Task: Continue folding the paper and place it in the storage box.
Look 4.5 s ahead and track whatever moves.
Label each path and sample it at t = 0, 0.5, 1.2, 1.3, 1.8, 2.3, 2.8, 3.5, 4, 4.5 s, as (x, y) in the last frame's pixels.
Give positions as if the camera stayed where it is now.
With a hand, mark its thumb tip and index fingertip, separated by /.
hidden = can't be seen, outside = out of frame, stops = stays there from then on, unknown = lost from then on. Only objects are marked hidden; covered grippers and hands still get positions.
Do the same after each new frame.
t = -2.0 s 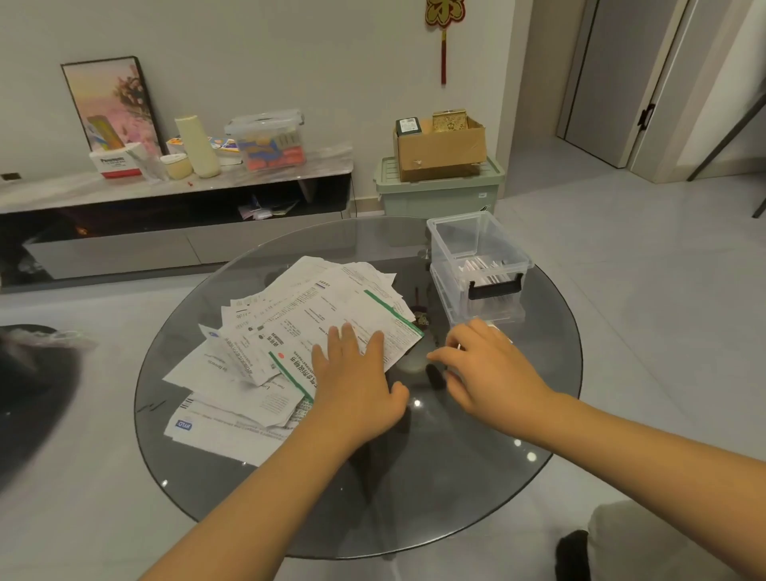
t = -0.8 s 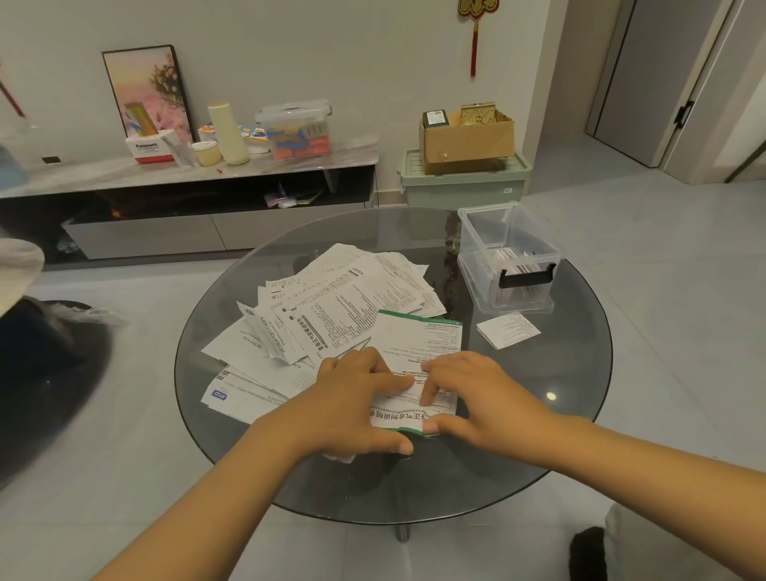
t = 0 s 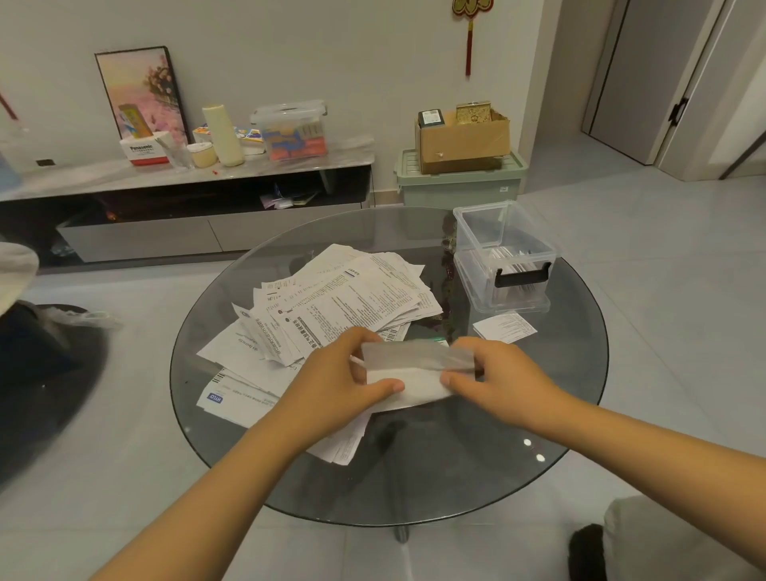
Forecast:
green-edged paper leaflet: (415, 371) (417, 365) (431, 403) (430, 401) (425, 401) (412, 381) (422, 397) (426, 386) stops
left hand: (403, 380)/(388, 344) (395, 394)/(384, 315) (432, 426)/(437, 388) (443, 451)/(442, 393) (452, 464)/(438, 410) (396, 388)/(399, 365) (420, 411)/(418, 394) (422, 393)/(410, 404) (425, 383)/(424, 348) (432, 387)/(422, 373)
right hand: (440, 374)/(439, 368) (436, 376)/(426, 304) (451, 435)/(425, 417) (451, 434)/(430, 420) (445, 411)/(445, 414) (430, 386)/(425, 337) (438, 375)/(434, 372) (426, 413)/(425, 395) (436, 378)/(438, 351) (440, 382)/(449, 375)

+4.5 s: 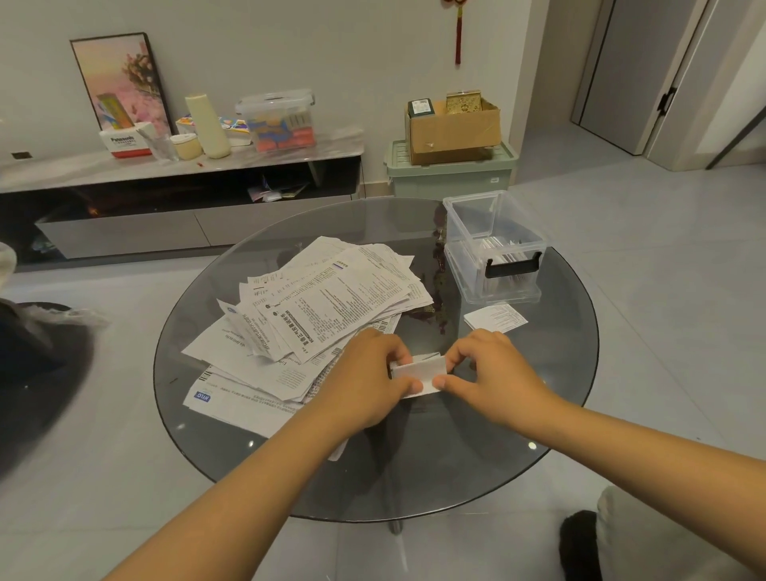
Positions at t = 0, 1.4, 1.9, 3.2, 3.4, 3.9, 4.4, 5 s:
green-edged paper leaflet: (420, 375) (495, 313) hidden (501, 311) stops
white leaflet with black text: (337, 302) (337, 302) (335, 307) (409, 335) (405, 343) (410, 355) (413, 380) (400, 363)
left hand: (421, 380)/(411, 366) (489, 335)/(491, 313) (420, 321)/(422, 292) (390, 366)/(397, 353) (390, 354)/(384, 344) (410, 386)/(378, 314) (429, 410)/(429, 368) (390, 373)/(382, 344)
right hand: (430, 375)/(439, 368) (505, 319)/(506, 309) (448, 320)/(446, 312) (437, 349)/(438, 351) (434, 356)/(464, 371) (437, 371)/(446, 351) (441, 374)/(421, 376) (415, 367)/(399, 327)

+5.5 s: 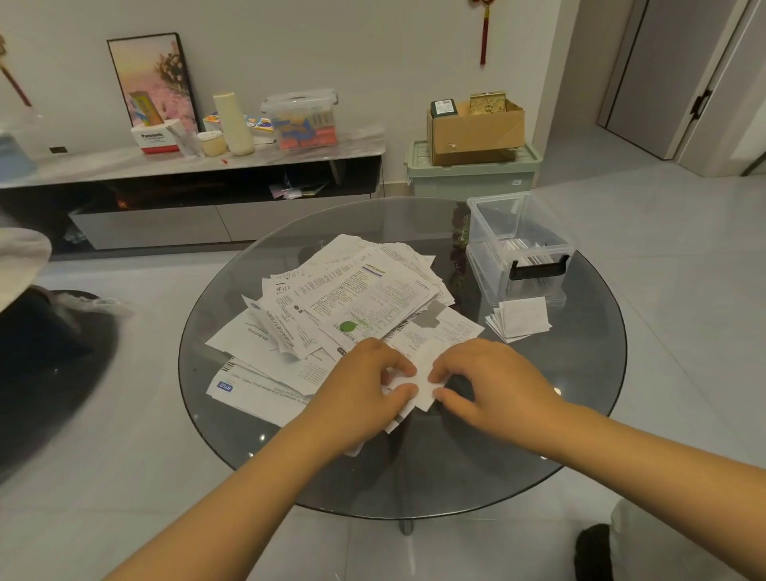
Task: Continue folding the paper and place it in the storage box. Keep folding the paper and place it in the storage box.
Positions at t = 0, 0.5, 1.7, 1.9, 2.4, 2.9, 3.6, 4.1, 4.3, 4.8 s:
white leaflet with black text: (421, 383) (436, 386) (443, 359) (446, 365) (501, 320) (518, 319) (524, 323) hidden hidden hidden
stack of folded white papers: (518, 321) (518, 321) (518, 321) (518, 321) (518, 321) (518, 321) (532, 322) (533, 300) (527, 317) (537, 265)
left hand: (416, 382)/(419, 367) (432, 392)/(436, 372) (436, 365)/(431, 334) (443, 369)/(441, 332) (480, 332)/(478, 295) (505, 333)/(513, 318) (515, 330)/(516, 315) (512, 299)/(507, 306) (516, 319)/(513, 318) (500, 274)/(498, 283)
right hand: (429, 384)/(424, 374) (435, 401)/(432, 371) (442, 365)/(444, 332) (452, 367)/(455, 347) (511, 317)/(516, 294) (526, 316)/(525, 303) (517, 332)/(516, 304) (533, 314)/(536, 318) (527, 316)/(518, 309) (521, 277)/(515, 281)

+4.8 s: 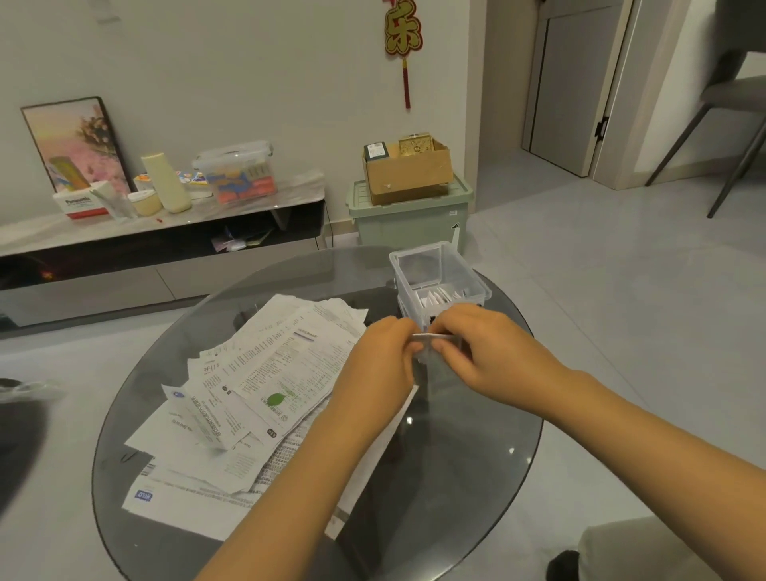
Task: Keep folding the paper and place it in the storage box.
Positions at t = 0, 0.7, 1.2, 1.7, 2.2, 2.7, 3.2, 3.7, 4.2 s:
stack of folded white papers: (431, 337) (460, 230) (454, 243) (440, 265) (450, 270) hidden hidden hidden hidden
left hand: (415, 333)/(416, 341) (432, 269)/(433, 257) (461, 292)/(471, 294) (454, 296)/(451, 309) (455, 297)/(457, 297) (461, 296)/(455, 312) (458, 280)/(469, 287) (460, 287)/(484, 294) (466, 289)/(465, 307)
right hand: (432, 336)/(429, 339) (473, 247)/(468, 248) (470, 260)/(466, 253) (463, 268)/(458, 275) (469, 275)/(463, 282) (476, 268)/(465, 271) stops

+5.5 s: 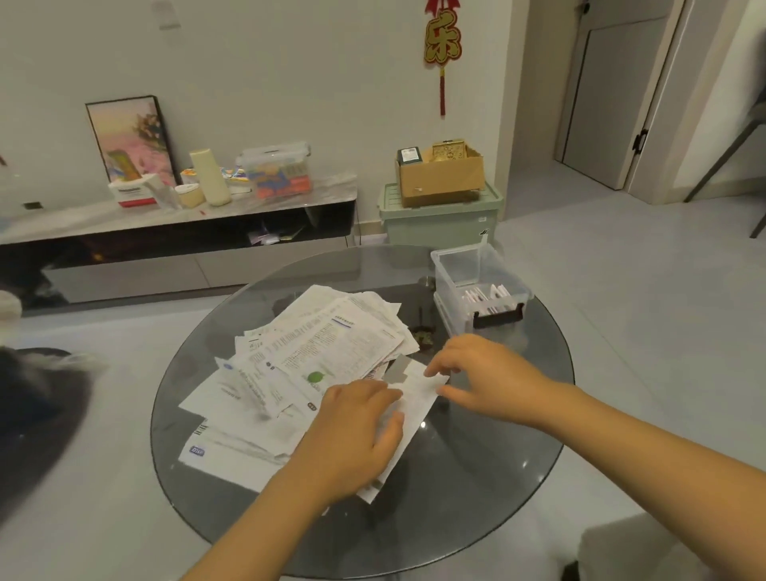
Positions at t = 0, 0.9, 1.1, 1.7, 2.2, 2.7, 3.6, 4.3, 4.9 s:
white leaflet with grey patch: (405, 410) (397, 403) (393, 410) (395, 416) (407, 410) (409, 408) (408, 406) (419, 416) (417, 423)
left hand: (405, 405)/(408, 380) (399, 445)/(416, 416) (398, 454)/(415, 423) (378, 417)/(396, 416) (400, 400)/(388, 346) (405, 405)/(396, 363) (415, 429)/(417, 400) (408, 412)/(418, 404) (393, 418)/(400, 412)
right hand: (430, 381)/(417, 368) (387, 458)/(388, 428) (389, 441)/(387, 433) (409, 387)/(412, 416) (416, 436)/(418, 370) (427, 450)/(428, 435) (423, 412)/(416, 406) (421, 415)/(415, 408) (428, 418)/(419, 406)

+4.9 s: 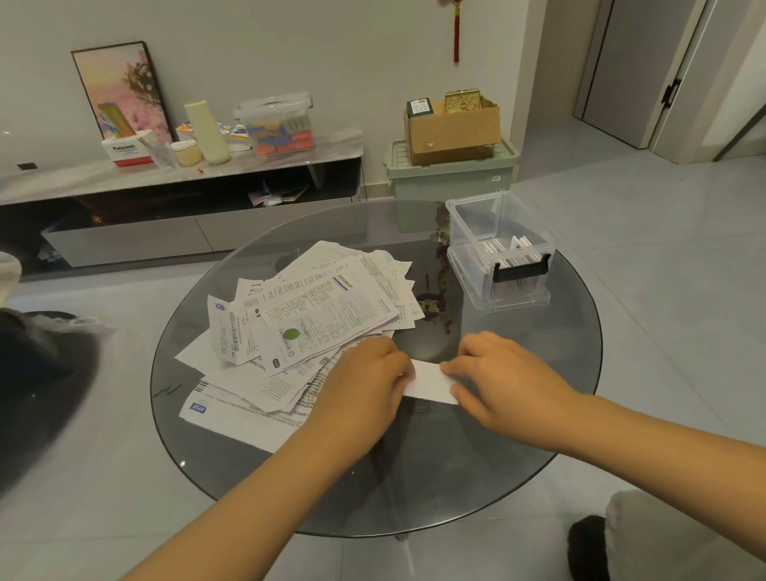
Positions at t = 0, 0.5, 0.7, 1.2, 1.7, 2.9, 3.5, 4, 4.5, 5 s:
white leaflet with grey patch: (430, 381) (423, 401) (422, 402) (420, 383) (414, 384) (423, 350) (490, 231) (535, 212) (534, 234) (533, 250)
left hand: (405, 375)/(412, 369) (437, 438)/(431, 370) (433, 439)/(432, 370) (423, 381)/(421, 392) (412, 382)/(418, 356) (411, 361)/(411, 363) (476, 248)/(475, 255) (530, 242)/(538, 240) (532, 236)/(532, 246) (525, 240)/(532, 243)
right hand: (443, 374)/(433, 363) (456, 432)/(454, 433) (453, 421)/(459, 433) (429, 372)/(428, 377) (430, 381)/(421, 377) (430, 334)/(418, 333) (501, 224)/(501, 197) (551, 195)/(540, 182) (549, 212)/(540, 214) (546, 229)/(530, 231)

